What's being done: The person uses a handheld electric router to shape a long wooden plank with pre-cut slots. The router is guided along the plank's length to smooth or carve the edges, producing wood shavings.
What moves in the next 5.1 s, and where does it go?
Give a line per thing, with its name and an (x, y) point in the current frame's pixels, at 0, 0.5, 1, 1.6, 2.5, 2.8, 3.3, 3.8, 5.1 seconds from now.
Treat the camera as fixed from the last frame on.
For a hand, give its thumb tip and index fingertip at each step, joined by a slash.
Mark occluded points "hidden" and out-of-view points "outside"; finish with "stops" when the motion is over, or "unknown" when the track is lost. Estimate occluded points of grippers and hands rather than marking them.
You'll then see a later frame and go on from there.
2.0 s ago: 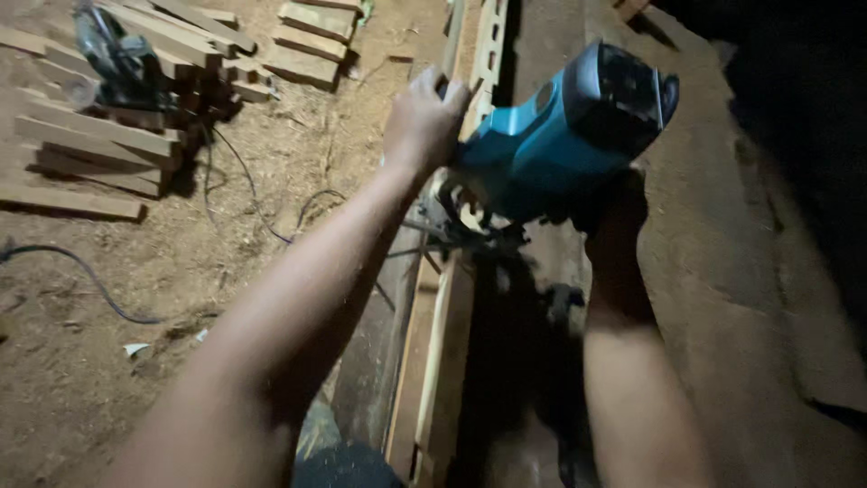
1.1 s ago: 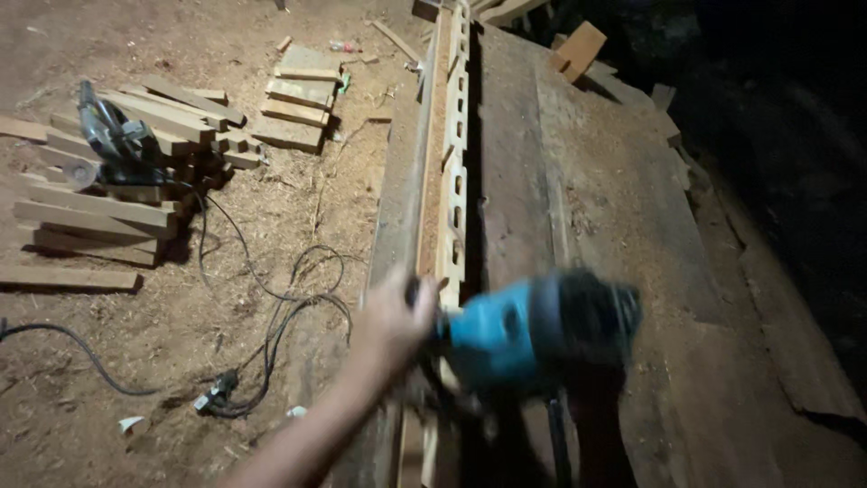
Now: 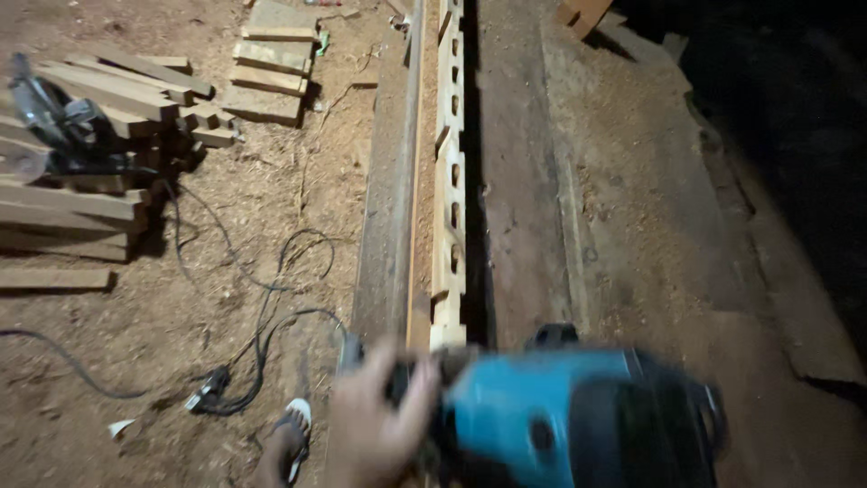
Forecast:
blue and black electric router: (549, 413) (505, 236) (511, 233) (505, 241) (506, 244) (510, 238) (495, 267) (494, 231) (502, 233)
left hand: (421, 372)/(412, 369) (411, 189)/(403, 212) (409, 185)/(412, 207) (406, 186)/(410, 206) (416, 220)/(411, 215) (404, 191)/(410, 214) (404, 203)/(398, 218) (403, 246)/(393, 219) (401, 195)/(402, 211)
right hand: (588, 264)/(573, 247) (583, 243)/(565, 245) (573, 236)/(561, 233) (586, 228)/(571, 231) (580, 213)/(561, 223) (581, 210)/(561, 221) (576, 216)/(559, 225) (575, 221)/(560, 229) (578, 225)/(568, 227)

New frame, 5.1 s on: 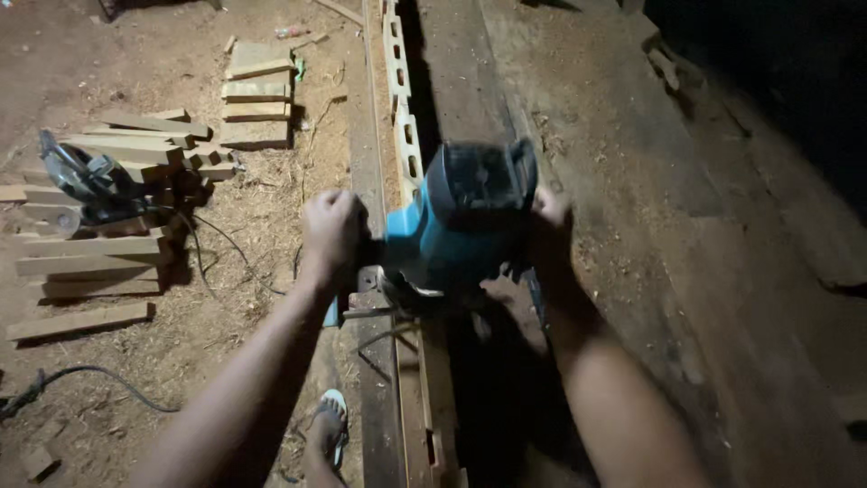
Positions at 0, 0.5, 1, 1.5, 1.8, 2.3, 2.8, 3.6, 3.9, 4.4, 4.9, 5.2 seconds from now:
blue and black electric router: (454, 230) (464, 224) (471, 229) (472, 233) (468, 230) (483, 220) (467, 235) (459, 238) (458, 226) (462, 223) (456, 222) (459, 233)
left hand: (358, 213)/(363, 228) (368, 202)/(370, 220) (367, 202)/(363, 214) (364, 209)/(362, 222) (366, 205)/(363, 214) (372, 200)/(369, 211) (369, 207)/(367, 217) (366, 211)/(361, 221) (361, 210)/(360, 222) (366, 201)/(362, 208) (363, 204)/(359, 214) (364, 206)/(360, 217)
right hand: (520, 210)/(516, 215) (541, 200)/(529, 212) (527, 225)/(529, 229) (552, 219)/(533, 225) (542, 223)/(521, 228) (557, 207)/(537, 209) (543, 222)/(528, 229) (534, 223)/(523, 235) (524, 225)/(520, 236) (541, 217)/(525, 228) (545, 219)/(518, 229) (544, 230)/(512, 235)

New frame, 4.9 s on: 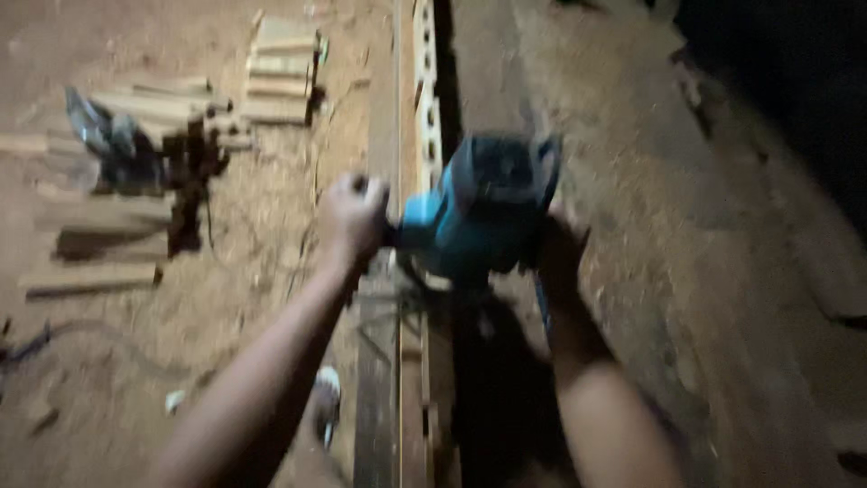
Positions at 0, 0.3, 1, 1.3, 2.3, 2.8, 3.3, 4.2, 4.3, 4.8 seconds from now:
blue and black electric router: (471, 217) (473, 229) (470, 237) (486, 204) (492, 230) (479, 229) (482, 230) (474, 230) (475, 228) (486, 225)
right hand: (562, 219)/(532, 227) (560, 231)/(525, 233) (556, 222)/(531, 234) (563, 218)/(542, 229) (562, 214)/(551, 232) (555, 221)/(543, 233) (551, 224)/(539, 230) (556, 224)/(541, 223) stops

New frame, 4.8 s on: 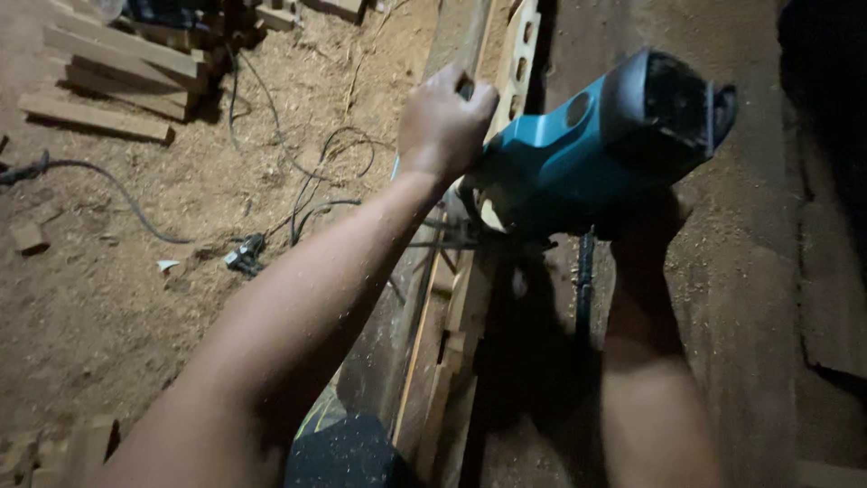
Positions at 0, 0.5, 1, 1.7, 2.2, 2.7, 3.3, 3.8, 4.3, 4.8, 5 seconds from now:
blue and black electric router: (583, 156) (593, 143) (595, 140) (596, 143) (594, 140) (592, 145) (575, 151) (581, 163) (586, 158) (581, 162) (563, 165)
left hand: (487, 79)/(473, 89) (493, 73)/(479, 80) (497, 71)/(481, 80) (498, 76)/(480, 89) (491, 65)/(478, 79) (486, 71)/(474, 89) (484, 77)/(471, 88) (499, 85)/(487, 86) (494, 72)/(482, 97) (493, 75)/(480, 103) (487, 81)/(476, 107)
right hand: (660, 179)/(636, 173) (642, 174)/(645, 158) (662, 173)/(645, 164) (659, 179)/(643, 162) (641, 173)/(632, 163) (643, 164)/(628, 169) (647, 165)/(628, 166) (646, 178)/(630, 184) (665, 179)/(645, 173) (655, 187)/(629, 188) (637, 187)/(618, 191)

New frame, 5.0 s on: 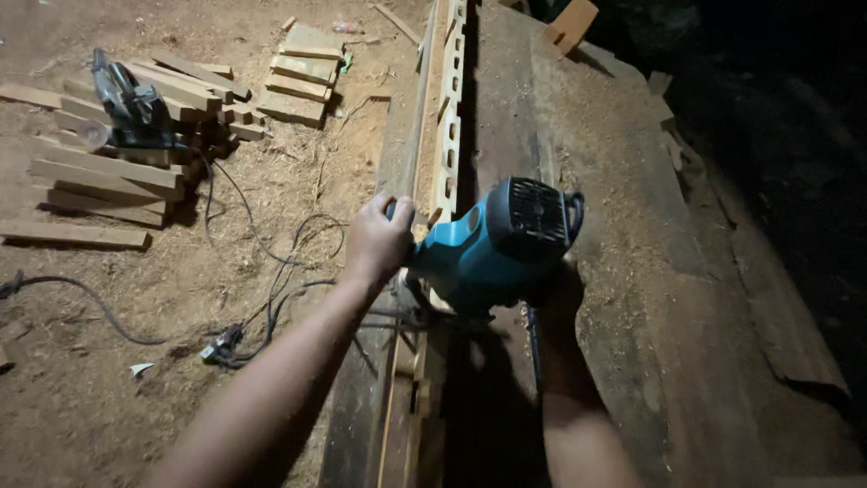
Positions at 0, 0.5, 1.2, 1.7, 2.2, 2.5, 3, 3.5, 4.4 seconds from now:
blue and black electric router: (488, 252) (488, 249) (479, 253) (478, 259) (473, 251) (474, 257) (474, 230) (483, 243) (442, 223)
left hand: (407, 199)/(404, 217) (417, 192)/(417, 212) (413, 210)/(408, 214) (406, 216)/(403, 227) (405, 228)/(394, 228) (397, 214)/(389, 214) (395, 199)/(388, 200) (400, 216)/(394, 227) (373, 206)/(363, 211)
right hand: (557, 261)/(543, 265) (553, 225)/(546, 227) (548, 229)/(541, 232) (544, 234)/(535, 237) (538, 231)/(529, 234) (541, 223)/(530, 225) (541, 212)/(530, 215) (522, 369)/(527, 374) (506, 485)/outside

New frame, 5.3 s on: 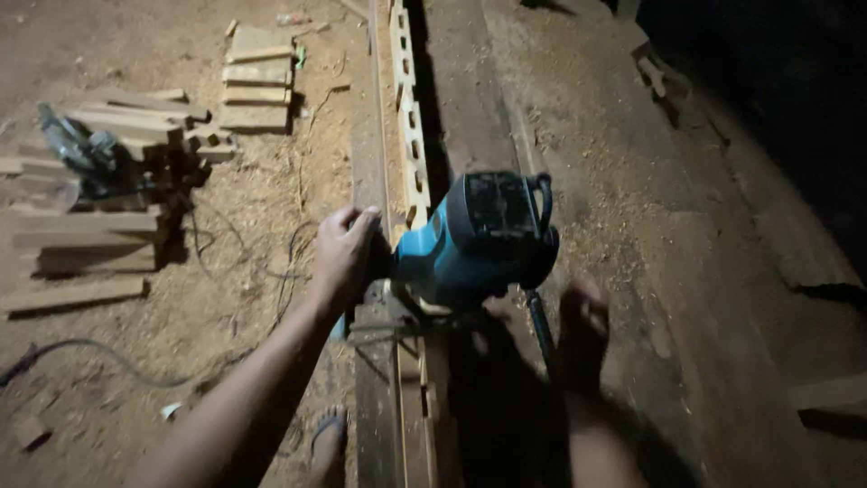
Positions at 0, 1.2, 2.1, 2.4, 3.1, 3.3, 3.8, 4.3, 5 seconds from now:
blue and black electric router: (463, 248) (471, 240) (479, 238) (469, 250) (475, 241) (470, 264) (473, 242) stops
left hand: (373, 211)/(374, 232) (368, 219)/(378, 239) (365, 226)/(369, 242) (369, 224)/(376, 243) (363, 231)/(371, 249) (376, 237)/(371, 239) (368, 212)/(382, 232) (369, 215)/(383, 233) (375, 215)/(385, 232)
right hand: (564, 304)/(564, 288) (531, 224)/(529, 226) (531, 214)/(528, 216) (533, 212)/(528, 213) (533, 212)/(527, 214) (535, 210)/(528, 210) (540, 224)/(534, 232) (537, 226)/(528, 225) (547, 220)/(539, 218)

